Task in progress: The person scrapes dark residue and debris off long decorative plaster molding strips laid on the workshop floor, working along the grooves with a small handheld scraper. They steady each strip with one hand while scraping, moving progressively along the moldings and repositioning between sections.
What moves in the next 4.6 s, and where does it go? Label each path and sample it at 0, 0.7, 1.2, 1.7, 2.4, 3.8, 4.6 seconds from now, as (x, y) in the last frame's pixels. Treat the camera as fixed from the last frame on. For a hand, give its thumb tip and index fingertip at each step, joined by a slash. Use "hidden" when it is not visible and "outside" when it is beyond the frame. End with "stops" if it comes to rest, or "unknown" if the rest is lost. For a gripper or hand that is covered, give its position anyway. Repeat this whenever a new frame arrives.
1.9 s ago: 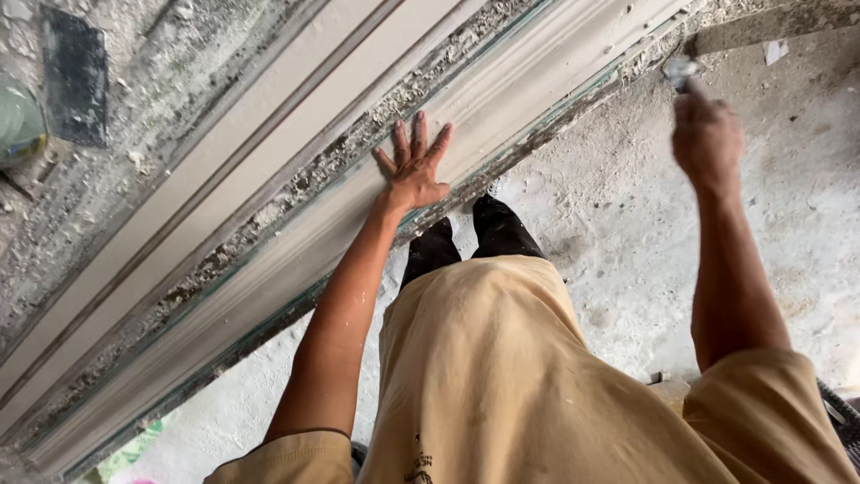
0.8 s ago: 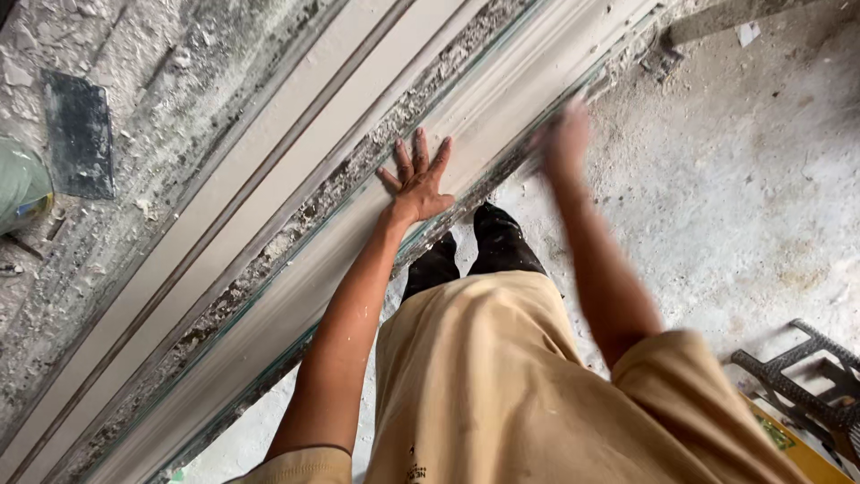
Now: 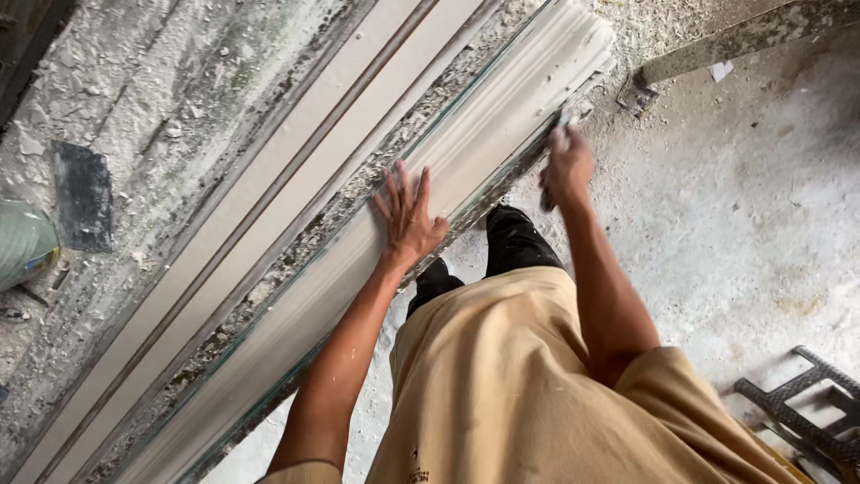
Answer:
small metal hand scraper: (560, 134) (564, 127) (676, 71) (621, 97) (582, 89) outside outside
left hand: (443, 218)/(426, 162) (474, 198)/(454, 132) (479, 193)/(461, 126) (567, 115)/(526, 56) (566, 127)/(519, 60) (546, 74)/(498, 39) (452, 21)/(369, 0)
right hand: (559, 124)/(563, 122) (558, 120)/(568, 113) (669, 36)/(662, 35) (613, 86)/(601, 93) (579, 82)/(574, 99) outside outside

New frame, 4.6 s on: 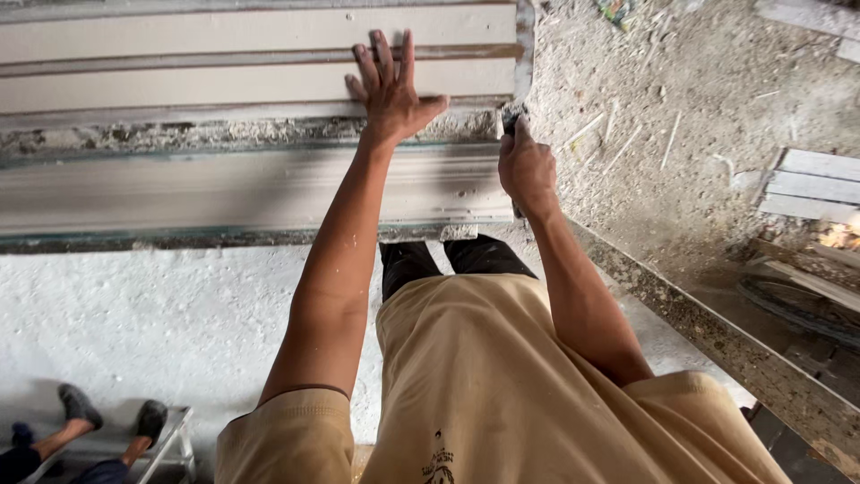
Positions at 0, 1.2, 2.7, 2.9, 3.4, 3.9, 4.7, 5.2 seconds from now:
small metal hand scraper: (512, 132) (571, 106) (602, 98) (502, 141) (589, 132) (569, 135) (536, 140) (533, 140)
left hand: (453, 105)/(405, 24) (453, 132)/(411, 51) (435, 98)/(408, 36) (366, 134)/(323, 111) (380, 153)/(318, 134) (393, 159)/(329, 132) (419, 186)/(379, 160) (326, 173)/(314, 181)
right hand: (510, 123)/(517, 109) (558, 58)/(557, 63) (581, 100)/(586, 69) (508, 154)/(502, 132) (589, 143)/(591, 134) (631, 167)/(622, 151) (540, 153)/(537, 133) (538, 150)/(535, 132)

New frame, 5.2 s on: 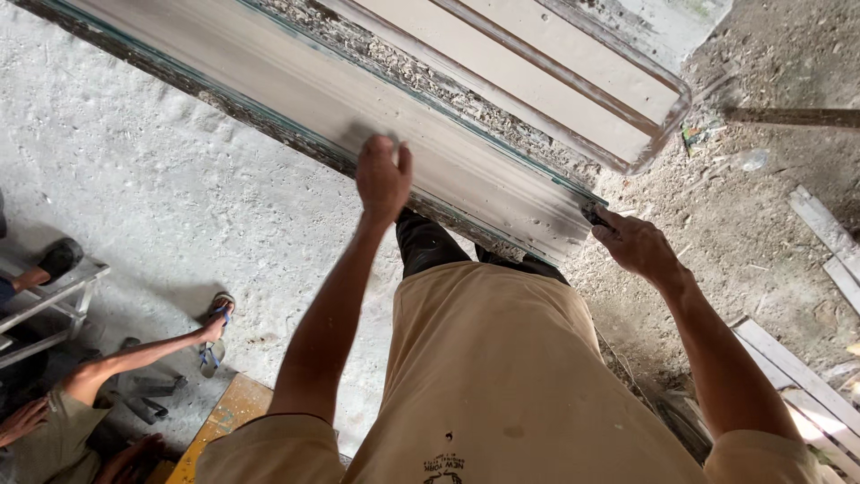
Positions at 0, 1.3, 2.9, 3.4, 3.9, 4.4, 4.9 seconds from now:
small metal hand scraper: (595, 216) (473, 143) (428, 108) (685, 261) (611, 217) (387, 95) (529, 170)
left hand: (410, 144)/(394, 144) (416, 124)/(347, 97) (416, 119)/(349, 80) (420, 137)/(356, 91) (422, 143)/(350, 94) (430, 164)/(375, 106) (293, 46)/(198, 2)
right hand: (597, 228)/(598, 211) (478, 156)/(479, 139) (415, 115)/(415, 107) (676, 265)/(671, 255) (609, 229)/(607, 208) (382, 103)/(381, 85) (522, 174)/(524, 156)

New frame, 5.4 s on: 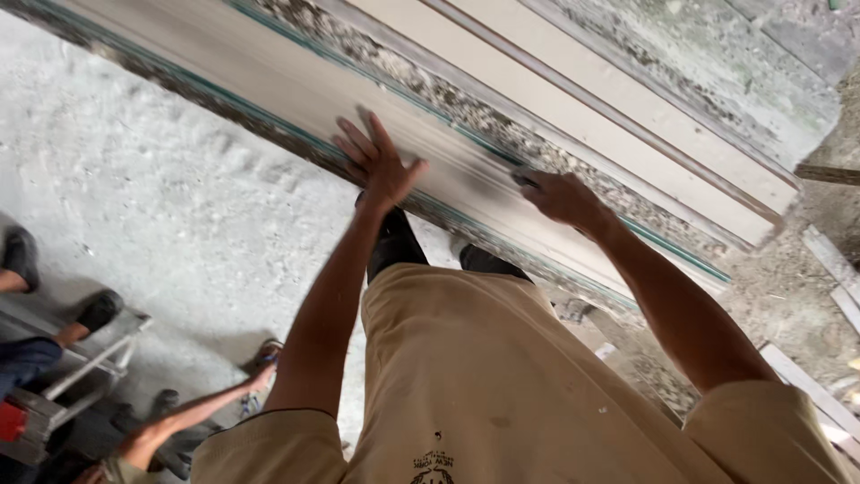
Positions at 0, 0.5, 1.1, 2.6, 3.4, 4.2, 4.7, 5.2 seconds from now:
small metal hand scraper: (527, 181) (274, 49) (529, 191) (218, 14) outside outside outside outside
left hand: (436, 159)/(369, 108) (323, 125)/(250, 82) (288, 91)/(202, 33) outside outside outside outside outside
right hand: (522, 189)/(517, 173) (261, 53)/(268, 51) (520, 199)/(520, 178) (203, 22)/(218, 5) outside outside outside outside

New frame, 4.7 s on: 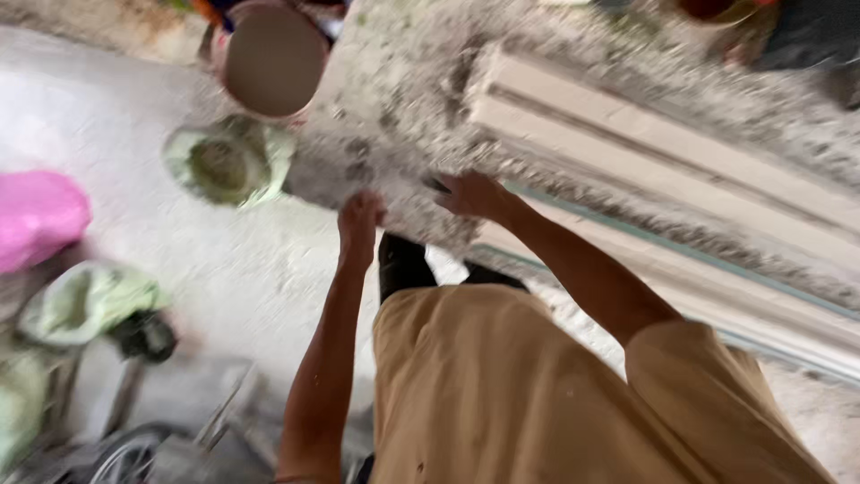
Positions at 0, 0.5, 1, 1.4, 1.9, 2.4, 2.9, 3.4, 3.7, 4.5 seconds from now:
small metal hand scraper: (438, 186) (323, 159) (322, 180) (328, 168) (482, 241) (578, 245) (555, 300) (487, 281) (477, 279) (459, 258)
left hand: (378, 201)/(377, 200) (297, 169)/(310, 174) (310, 170)/(341, 172) (285, 176)/(299, 179) (328, 163)/(319, 164) (513, 264)/(527, 227) (500, 263)/(515, 234) (432, 240)/(443, 220) (438, 248)/(441, 241) (440, 248)/(448, 235)
right hand: (446, 190)/(428, 175) (335, 172)/(333, 163) (332, 204)/(341, 201) (349, 197)/(329, 163) (476, 259)/(475, 257) (579, 255)/(582, 237) (551, 307)/(551, 290) (495, 294)/(484, 275) (477, 295)/(471, 278) (486, 281)/(483, 268)

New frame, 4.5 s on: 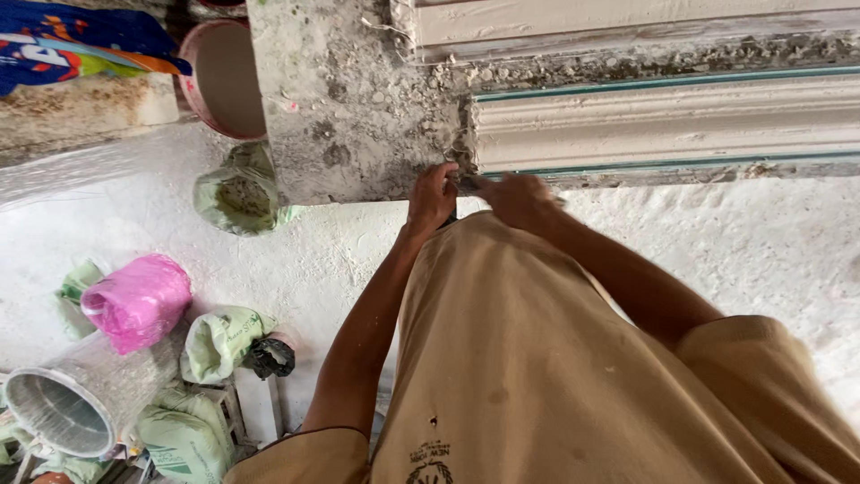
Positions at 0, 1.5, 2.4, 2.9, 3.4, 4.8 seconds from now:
small metal hand scraper: (473, 184) (506, 183) (485, 189) (488, 180) (487, 197) (488, 130)
left hand: (450, 182)/(453, 166) (432, 170)/(430, 159) (469, 154)/(490, 157) (469, 155)/(486, 158) (485, 154)/(485, 159) (501, 95)/(500, 95)
right hand: (509, 196)/(502, 184) (528, 193)/(524, 176) (479, 197)/(481, 201) (477, 195)/(482, 193) (483, 208)/(482, 211) (480, 144)/(482, 153)

